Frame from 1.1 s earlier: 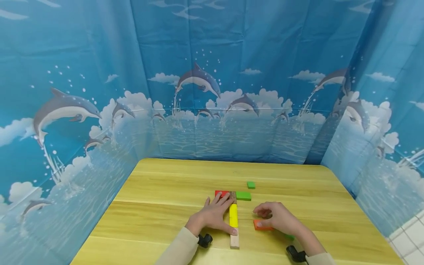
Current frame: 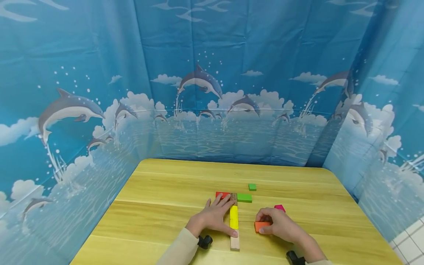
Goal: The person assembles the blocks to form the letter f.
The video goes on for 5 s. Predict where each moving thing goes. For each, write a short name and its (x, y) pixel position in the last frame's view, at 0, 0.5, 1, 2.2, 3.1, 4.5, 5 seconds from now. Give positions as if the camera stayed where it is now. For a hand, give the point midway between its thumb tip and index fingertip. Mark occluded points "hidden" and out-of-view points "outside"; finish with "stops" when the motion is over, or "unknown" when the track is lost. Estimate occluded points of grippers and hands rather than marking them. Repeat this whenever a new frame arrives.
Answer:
orange rectangular block: (262, 227) (260, 228) (259, 226) (249, 199) (240, 185) (234, 186) (234, 186)
right hand: (263, 226) (261, 222) (259, 218) (252, 194) (246, 181) (240, 182) (240, 184)

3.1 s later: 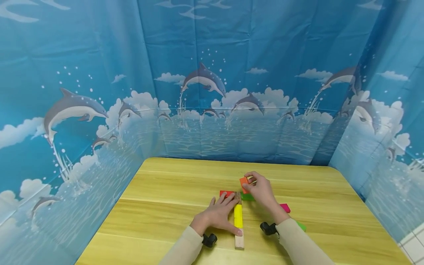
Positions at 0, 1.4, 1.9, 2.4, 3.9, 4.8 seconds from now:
right hand: (250, 180) (245, 181) (244, 183) (244, 184) (256, 177) (279, 191)

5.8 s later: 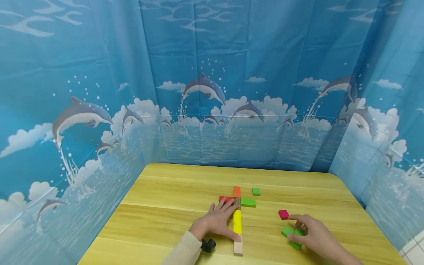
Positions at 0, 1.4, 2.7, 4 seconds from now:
long green block: (297, 239) (298, 233) (290, 197) (253, 176)
right hand: (293, 227) (300, 230) (296, 192) (259, 172)

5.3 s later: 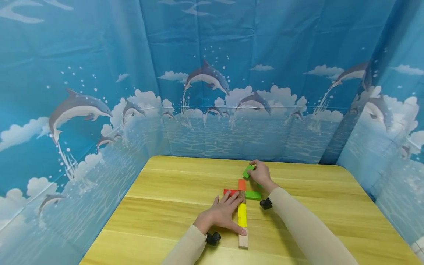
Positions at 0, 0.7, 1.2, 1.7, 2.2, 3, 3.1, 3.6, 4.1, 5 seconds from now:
right hand: (255, 168) (254, 170) (253, 172) (254, 171) (259, 169) (267, 180) stops

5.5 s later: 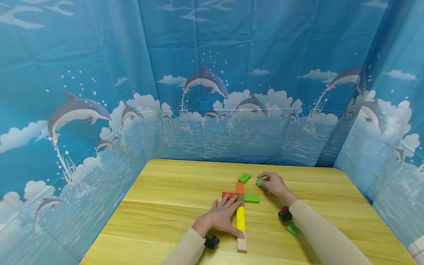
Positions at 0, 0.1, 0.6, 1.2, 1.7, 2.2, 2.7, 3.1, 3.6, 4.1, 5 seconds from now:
small green square block: (260, 182) (260, 181) (258, 179) (256, 175) stops
right hand: (265, 181) (265, 180) (265, 177) (262, 174) (261, 174) (260, 173) (260, 172) (264, 170) (272, 174) (280, 186) (290, 205)

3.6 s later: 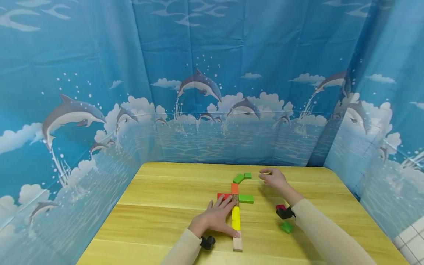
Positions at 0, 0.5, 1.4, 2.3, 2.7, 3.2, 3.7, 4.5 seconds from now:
magenta square block: (280, 208) (280, 208) (280, 208) (281, 209) (279, 209) (277, 209) (276, 202) (272, 193)
right hand: (265, 174) (273, 185) (283, 204) (283, 211) (282, 211) (283, 208) (282, 201) (277, 191)

